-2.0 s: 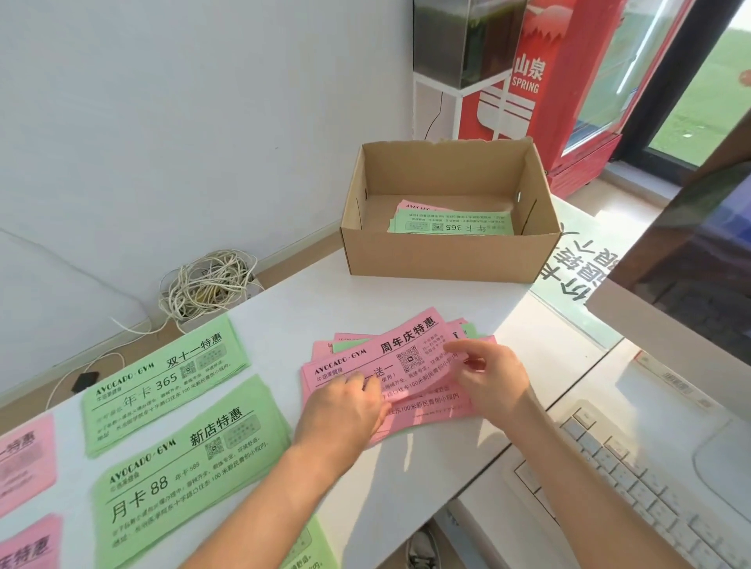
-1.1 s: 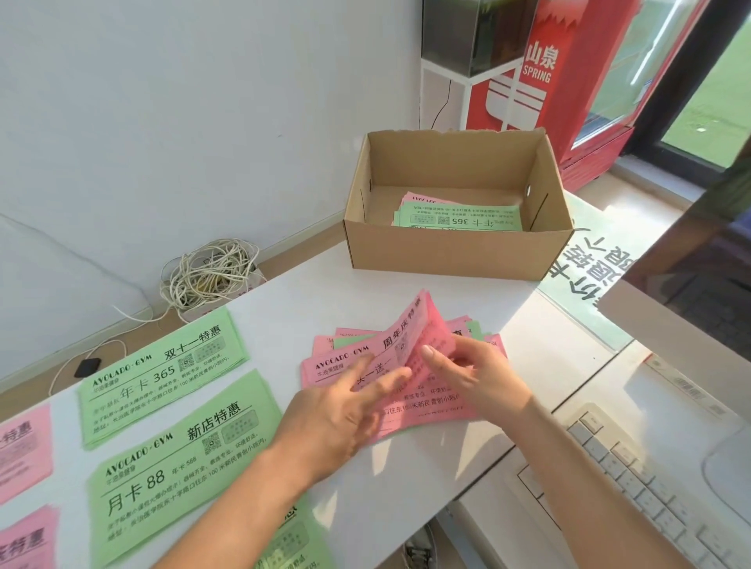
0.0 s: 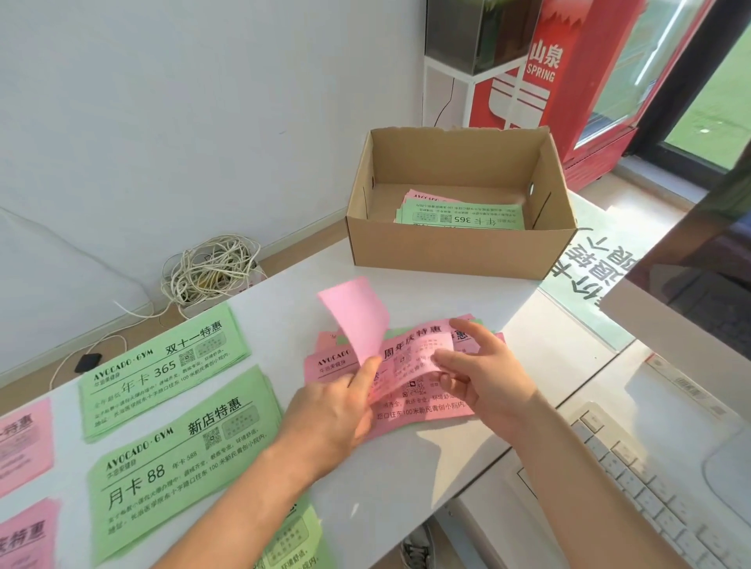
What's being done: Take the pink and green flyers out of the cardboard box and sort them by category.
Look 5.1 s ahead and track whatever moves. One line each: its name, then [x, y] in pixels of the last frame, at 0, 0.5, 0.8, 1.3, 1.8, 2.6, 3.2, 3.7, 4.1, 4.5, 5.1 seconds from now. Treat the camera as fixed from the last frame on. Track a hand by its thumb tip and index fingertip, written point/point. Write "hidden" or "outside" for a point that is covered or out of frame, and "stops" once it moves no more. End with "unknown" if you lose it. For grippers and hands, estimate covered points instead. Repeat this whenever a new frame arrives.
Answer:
bunch of pink anniversary flyers: [371, 350] [361, 330] [379, 349] [380, 347] [365, 337] [349, 335] [396, 361] [365, 347] [356, 329] [370, 336] [395, 353]
left hand: [371, 403]/[379, 338] [352, 384]/[370, 329] [372, 409]/[378, 367] [371, 393]/[363, 387] [366, 405]/[393, 358] [351, 371]/[343, 314] [383, 395]/[440, 379] [384, 410]/[387, 354] [352, 370]/[370, 326] [356, 380]/[351, 386] [388, 429]/[403, 354]
right hand: [435, 356]/[446, 324] [468, 367]/[473, 320] [454, 378]/[457, 358] [409, 377]/[409, 347] [431, 386]/[451, 330] [467, 336]/[461, 328] [477, 357]/[459, 338] [457, 336]/[467, 354] [461, 345]/[465, 334] [465, 326]/[466, 325] [485, 284]/[451, 330]

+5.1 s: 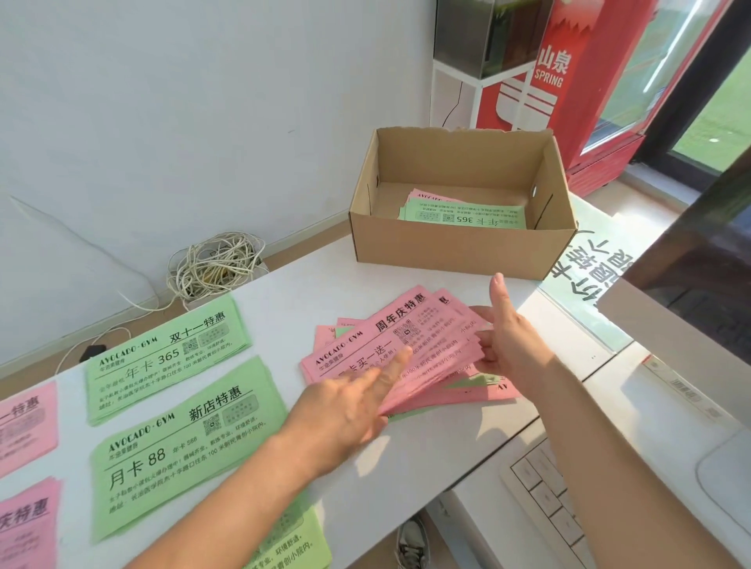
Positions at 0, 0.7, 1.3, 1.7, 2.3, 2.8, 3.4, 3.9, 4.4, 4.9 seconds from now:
bunch of pink anniversary flyers: [393, 346] [394, 314] [398, 344] [366, 329] [79, 467] [4, 510] outside outside stops
bunch of pink anniversary flyers: hidden [388, 376] [388, 376] [388, 376] [388, 376] [388, 376] [388, 376] [388, 376] [388, 376] [390, 360]
left hand: [384, 421]/[401, 347] [339, 352]/[330, 332] [331, 379]/[334, 344] [301, 362]/[291, 329] outside outside outside outside [235, 449]/[259, 429] [358, 394]/[364, 365]
right hand: [483, 280]/[449, 325] [454, 350]/[456, 318] [467, 349]/[478, 299] [436, 337]/[431, 251] [143, 453]/[45, 421] [34, 526]/outside outside outside [346, 449]/[349, 396] [464, 362]/[464, 335]

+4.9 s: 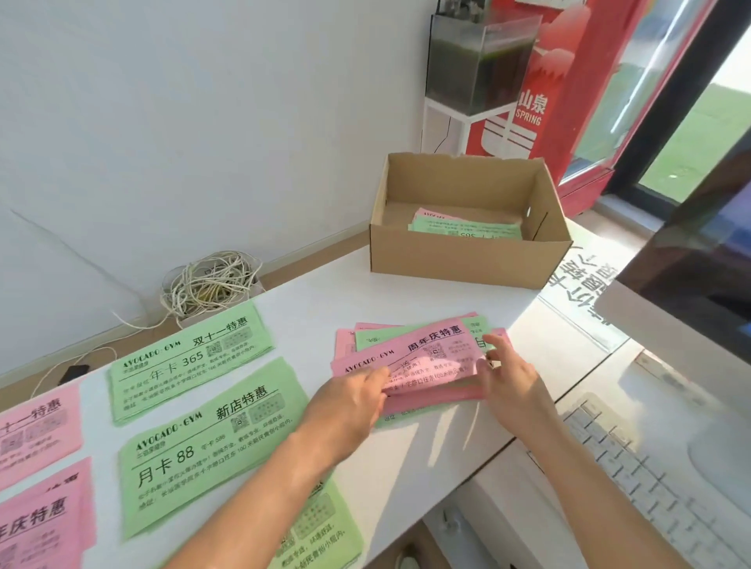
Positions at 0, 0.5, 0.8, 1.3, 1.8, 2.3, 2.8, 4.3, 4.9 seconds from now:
bunch of pink anniversary flyers: [408, 360] [392, 314] [386, 327] [287, 443] outside outside outside [112, 478] [112, 478]
bunch of green monthly-card 88 flyers: hidden [430, 349] [430, 349] [430, 349] [430, 349] [430, 349] [430, 349] [430, 353] [442, 304]
left hand: [384, 388]/[387, 363] [355, 377]/[392, 321] [372, 364]/[354, 312] [236, 407]/[240, 403] outside outside outside [376, 361]/[375, 308] [399, 333]/[392, 310]
right hand: [481, 357]/[478, 335] [458, 370]/[486, 337] [468, 368]/[483, 321] [334, 365]/[327, 345] [28, 459]/[43, 437] [32, 517]/[10, 498] outside [473, 375]/[482, 349] [474, 292]/[469, 285]

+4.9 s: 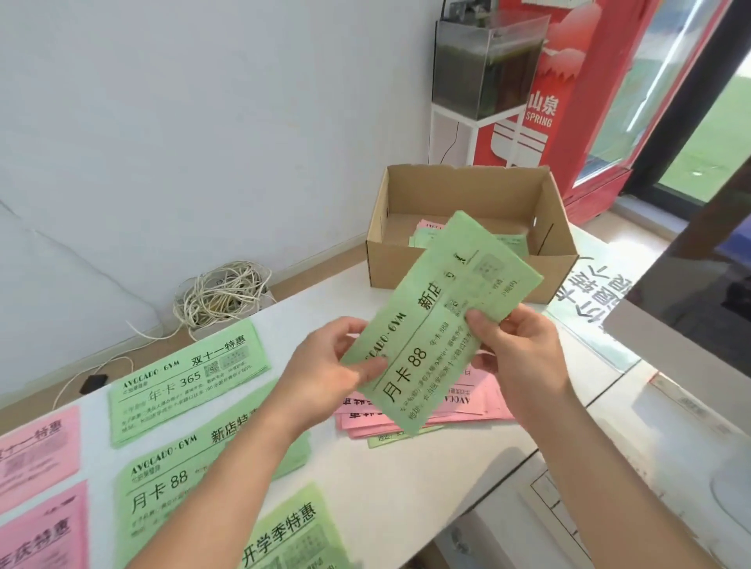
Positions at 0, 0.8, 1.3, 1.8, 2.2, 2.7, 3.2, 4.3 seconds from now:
bunch of green monthly-card 88 flyers: [440, 323] [413, 356] [407, 353] [292, 322] [161, 405] [202, 472] [192, 473] [220, 458]
bunch of pink season-card 199 flyers: [452, 401] [452, 401] [452, 401] [452, 401] [452, 401] [452, 401] [452, 401] [423, 372]
left hand: [390, 359]/[382, 334] [347, 372]/[339, 354] [335, 350]/[333, 354] [190, 362]/[194, 359] [36, 462]/[4, 429] [184, 530]/[168, 445] [206, 536]/[201, 441] [386, 365]/[408, 348]
right hand: [469, 314]/[463, 307] [482, 343]/[492, 369] [471, 348]/[478, 362] [365, 329]/[358, 323] [257, 378]/[242, 384] [268, 444]/[280, 390] [282, 456]/[288, 397] [439, 422]/[438, 387]

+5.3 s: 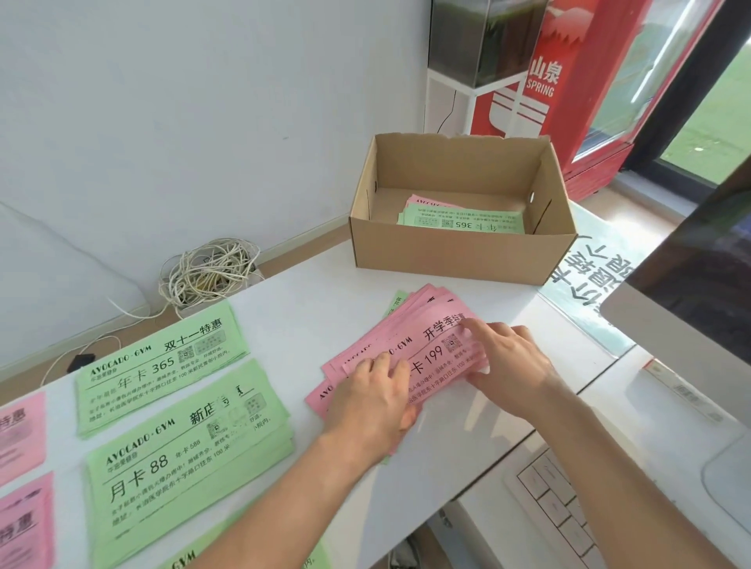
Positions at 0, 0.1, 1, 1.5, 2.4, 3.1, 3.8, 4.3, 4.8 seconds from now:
bunch of pink season-card 199 flyers: [411, 350] [410, 354] [405, 348] [392, 342] [410, 365] [396, 362] [401, 356] [367, 333] [370, 327]
loose pile of mixed pink and green flyers: [393, 393] [396, 396] [382, 408] stops
left hand: [417, 425]/[395, 388] [415, 410]/[396, 379] [370, 387]/[353, 400] [369, 387]/[372, 339] [398, 454]/[395, 415] [397, 434]/[392, 416] [421, 411]/[401, 355] [374, 407]/[378, 374] [359, 390]/[362, 327]
right hand: [466, 367]/[460, 316] [464, 372]/[457, 325] [455, 367]/[465, 320] [465, 362]/[454, 339] [470, 327]/[472, 348] [449, 344]/[434, 317] [444, 336]/[441, 316] [449, 341]/[448, 305] [460, 334]/[456, 310]

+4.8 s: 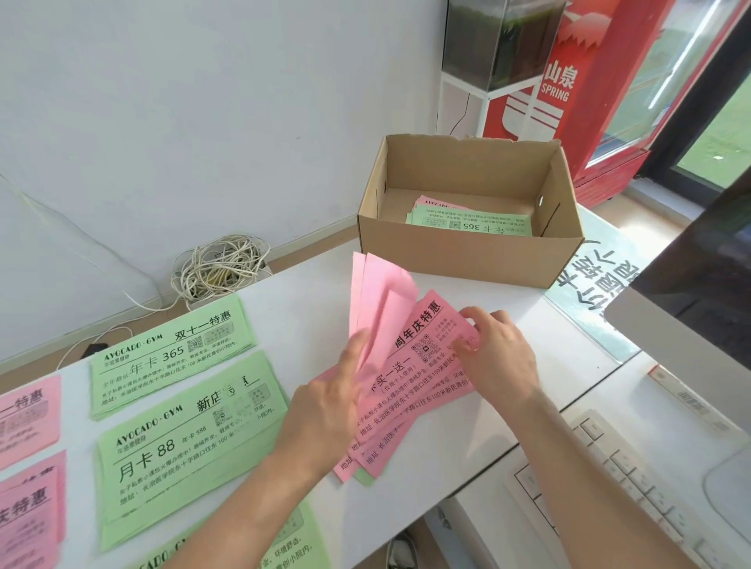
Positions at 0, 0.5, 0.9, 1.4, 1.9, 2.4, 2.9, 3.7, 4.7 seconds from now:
bunch of pink season-card 199 flyers: [373, 323] [378, 359] [409, 369] [402, 348] [9, 442] outside outside outside outside
left hand: [361, 384]/[366, 322] [370, 388]/[367, 330] [392, 423]/[456, 404] [368, 429]/[351, 336] outside outside outside outside [366, 424]/[356, 396]
right hand: [463, 334]/[460, 310] [467, 363]/[451, 352] [481, 310]/[452, 358] [468, 318]/[435, 302] outside outside outside outside [423, 405]/[432, 337]

